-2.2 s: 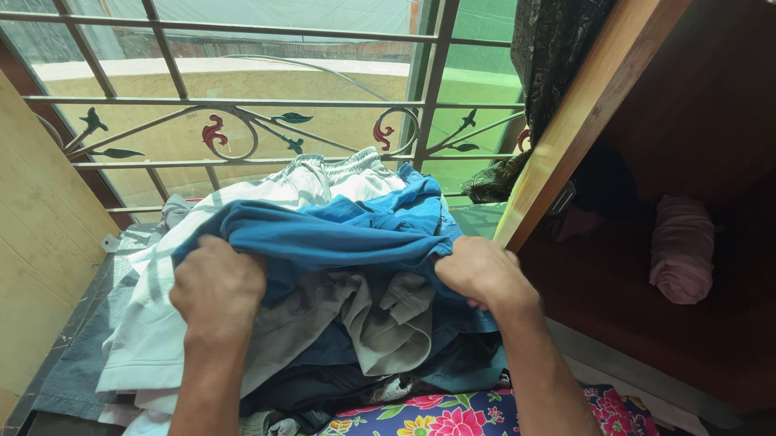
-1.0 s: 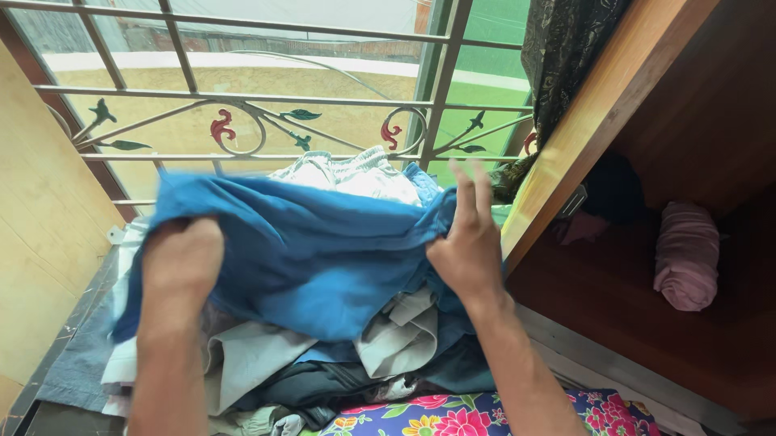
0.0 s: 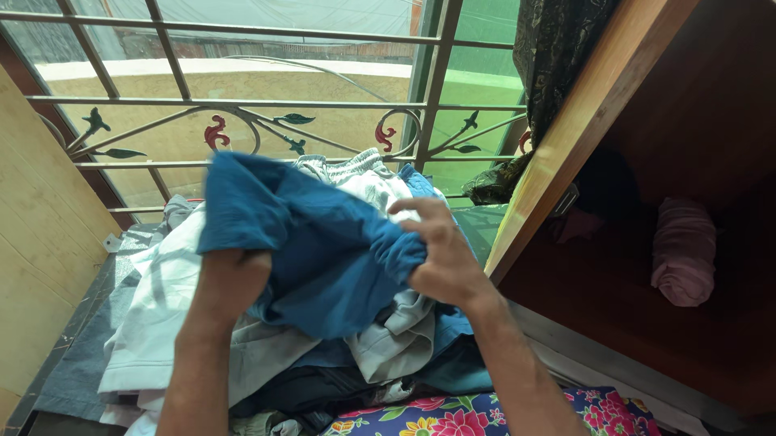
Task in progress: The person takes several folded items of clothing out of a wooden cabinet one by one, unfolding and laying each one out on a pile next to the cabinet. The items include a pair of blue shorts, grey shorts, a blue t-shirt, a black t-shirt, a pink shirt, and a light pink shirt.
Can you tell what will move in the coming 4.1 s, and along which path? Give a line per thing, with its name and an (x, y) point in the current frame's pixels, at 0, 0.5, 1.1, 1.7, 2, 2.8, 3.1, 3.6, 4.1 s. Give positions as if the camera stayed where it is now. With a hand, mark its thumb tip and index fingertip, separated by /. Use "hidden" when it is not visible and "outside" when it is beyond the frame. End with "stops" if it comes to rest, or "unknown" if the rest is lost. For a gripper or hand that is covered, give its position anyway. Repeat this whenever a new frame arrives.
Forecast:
blue t-shirt: (315, 248) (344, 248) (331, 264) (336, 268) (332, 277) (336, 271) (341, 276) (299, 261) (295, 246)
left hand: (263, 246)/(271, 204) (249, 239)/(221, 238) (278, 267)/(265, 257) (124, 183)/(38, 126) (225, 300)/(193, 273) (315, 274)/(298, 239) (297, 242)/(285, 217) (89, 204)/(83, 180) (10, 192)/(42, 180)
right hand: (397, 249)/(392, 239) (459, 194)/(426, 191) (371, 287)/(373, 232) (485, 213)/(468, 190) (435, 226)/(453, 191) (418, 253)/(431, 232) (449, 224)/(454, 219) (461, 210)/(457, 184) (449, 182)/(518, 139)

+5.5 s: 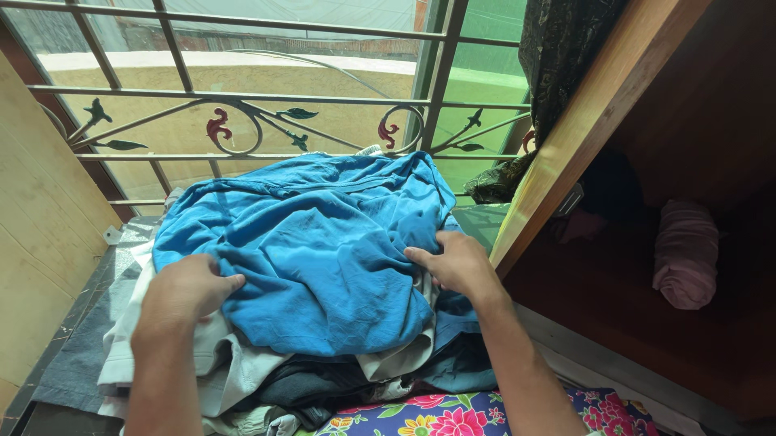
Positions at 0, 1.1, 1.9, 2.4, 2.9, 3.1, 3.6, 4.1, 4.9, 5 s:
blue t-shirt: (315, 248) (317, 224) (326, 238) (358, 242) stops
black t-shirt: (609, 187) (609, 187) (609, 187) (609, 187) (609, 187) (609, 187) (609, 187) (609, 187) (576, 210) (589, 201)
dusty pink shirt: (581, 228) (581, 228) (581, 228) (581, 228) (581, 228) (586, 231) (595, 234) (567, 258) stops
left hand: (248, 283)/(219, 298) (298, 268)/(278, 277) (216, 280)/(219, 261) (324, 250)/(323, 239) (439, 318)/(451, 266) (432, 330)/(440, 278) (429, 329)/(434, 280) (427, 315)/(422, 265) (428, 315)/(421, 271) (429, 315)/(422, 272)
right hand: (407, 255)/(437, 271) (397, 263)/(422, 253) (459, 198)/(482, 184) (488, 180)/(501, 193) (577, 237)/(573, 236) (536, 243)/(550, 230) (549, 236)/(558, 247) (540, 250)/(545, 256) (602, 225)/(615, 204) (619, 216)/(635, 197)

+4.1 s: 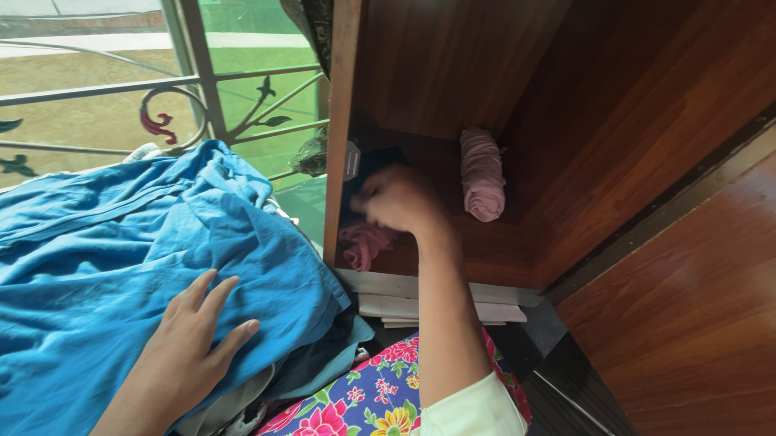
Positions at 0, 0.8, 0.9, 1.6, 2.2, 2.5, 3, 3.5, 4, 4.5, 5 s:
black t-shirt: (378, 167) (379, 161) (383, 149) (194, 236) (173, 293) (191, 322) (219, 324) (205, 331) (192, 336) (165, 317) (182, 328)
left hand: (253, 328)/(234, 276) (253, 328)/(234, 283) (253, 329)/(234, 284) (100, 268)/(150, 257) outside/(47, 283) outside/(110, 304) (196, 338)/(187, 343) (149, 297)/(91, 279) (34, 276)/(47, 269) outside outside
right hand: (351, 213)/(360, 217) (398, 169)/(402, 147) (406, 158)/(412, 136) (237, 214)/(245, 192) (237, 280)/(247, 249) (160, 302)/(132, 188) (200, 243)/(220, 211) (197, 240)/(185, 242) (201, 220)/(201, 247) (220, 204)/(245, 221) (236, 205)/(238, 222)

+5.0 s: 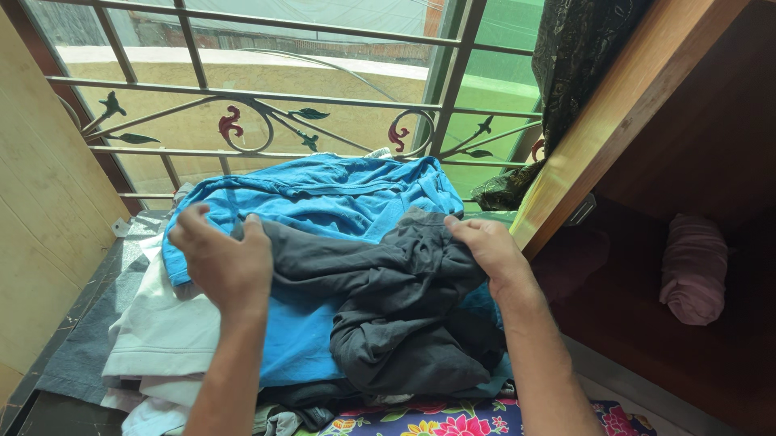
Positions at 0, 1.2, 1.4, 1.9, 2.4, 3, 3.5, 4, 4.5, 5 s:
black t-shirt: (388, 297) (369, 285) (376, 304) (366, 305) (364, 264) (356, 325) (373, 236) (370, 237) (359, 245) (359, 251)
left hand: (245, 214)/(208, 212) (134, 223)/(123, 219) (205, 241)/(181, 210) (272, 281)/(261, 265) (232, 221)/(233, 191) (222, 294)/(223, 280) (256, 229)/(220, 186) (335, 271)/(326, 284) (237, 189)/(249, 183) (288, 292)/(257, 297)
right hand: (453, 218)/(445, 231) (488, 194)/(489, 187) (460, 234)/(486, 212) (397, 254)/(413, 217) (478, 196)/(473, 187) (486, 246)/(483, 268) (466, 206)/(491, 143) (410, 263)/(439, 292) (493, 190)/(484, 188) (427, 266)/(457, 252)

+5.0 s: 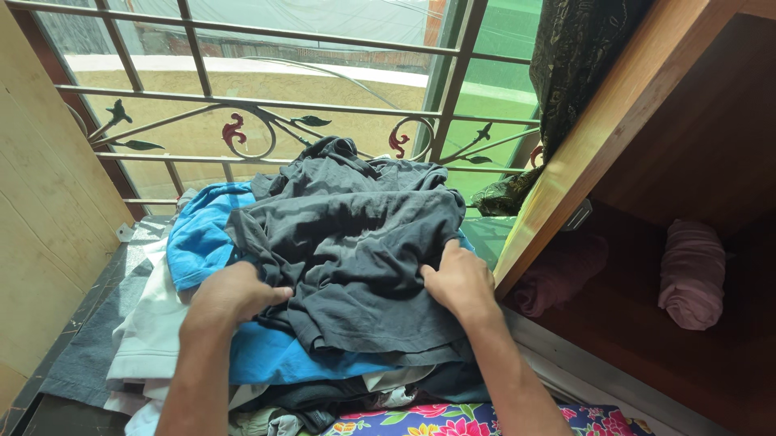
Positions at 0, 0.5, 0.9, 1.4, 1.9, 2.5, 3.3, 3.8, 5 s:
black t-shirt: (358, 254) (338, 227) (331, 254) (338, 259) (346, 247) stops
dusty pink shirt: (560, 272) (560, 272) (560, 272) (560, 272) (560, 272) (585, 287) (640, 315) (665, 289) (368, 277)
left hand: (287, 296)/(256, 301) (151, 173)/(172, 172) (170, 261)/(146, 272) (315, 282)/(280, 224) (311, 294)/(250, 232) (477, 330)/(468, 247) (450, 349)/(444, 275) (481, 341)/(450, 213) (328, 289)/(321, 291)
right hand: (425, 270)/(455, 255) (509, 180)/(493, 180) (466, 216)/(483, 210) (389, 269)/(398, 224) (397, 288)/(439, 228) (557, 293)/(568, 270) (569, 322)/(558, 306) (532, 299)/(514, 264) (416, 248)/(427, 222)

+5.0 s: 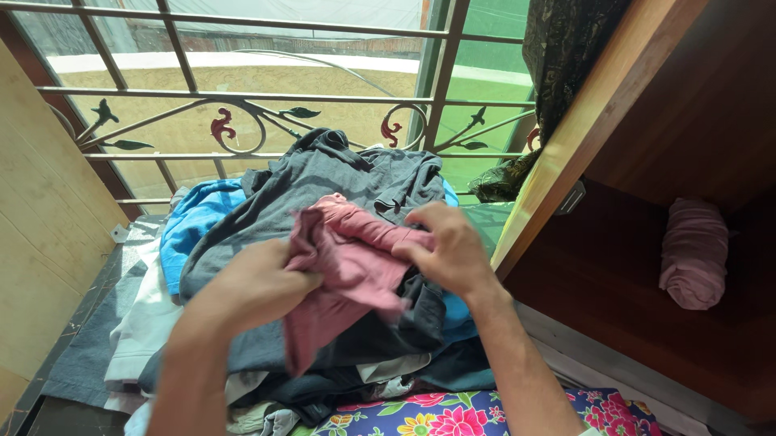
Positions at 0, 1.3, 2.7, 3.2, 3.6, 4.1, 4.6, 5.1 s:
dusty pink shirt: (346, 266) (343, 244) (396, 242) (385, 236) (364, 185) (377, 273) (371, 270) (331, 274)
left hand: (318, 280)/(312, 282) (269, 213)/(273, 210) (360, 260)/(318, 283) (308, 234)/(299, 217) (245, 186)/(267, 164) (380, 319)/(377, 277) (336, 229)/(366, 236) (263, 204)/(293, 199)
right hand: (408, 238)/(419, 211) (435, 200)/(424, 205) (425, 228)/(425, 203) (446, 229)/(456, 248) (477, 176)/(472, 145) (382, 268)/(374, 247) (386, 235)/(387, 214) (377, 290)/(390, 221)

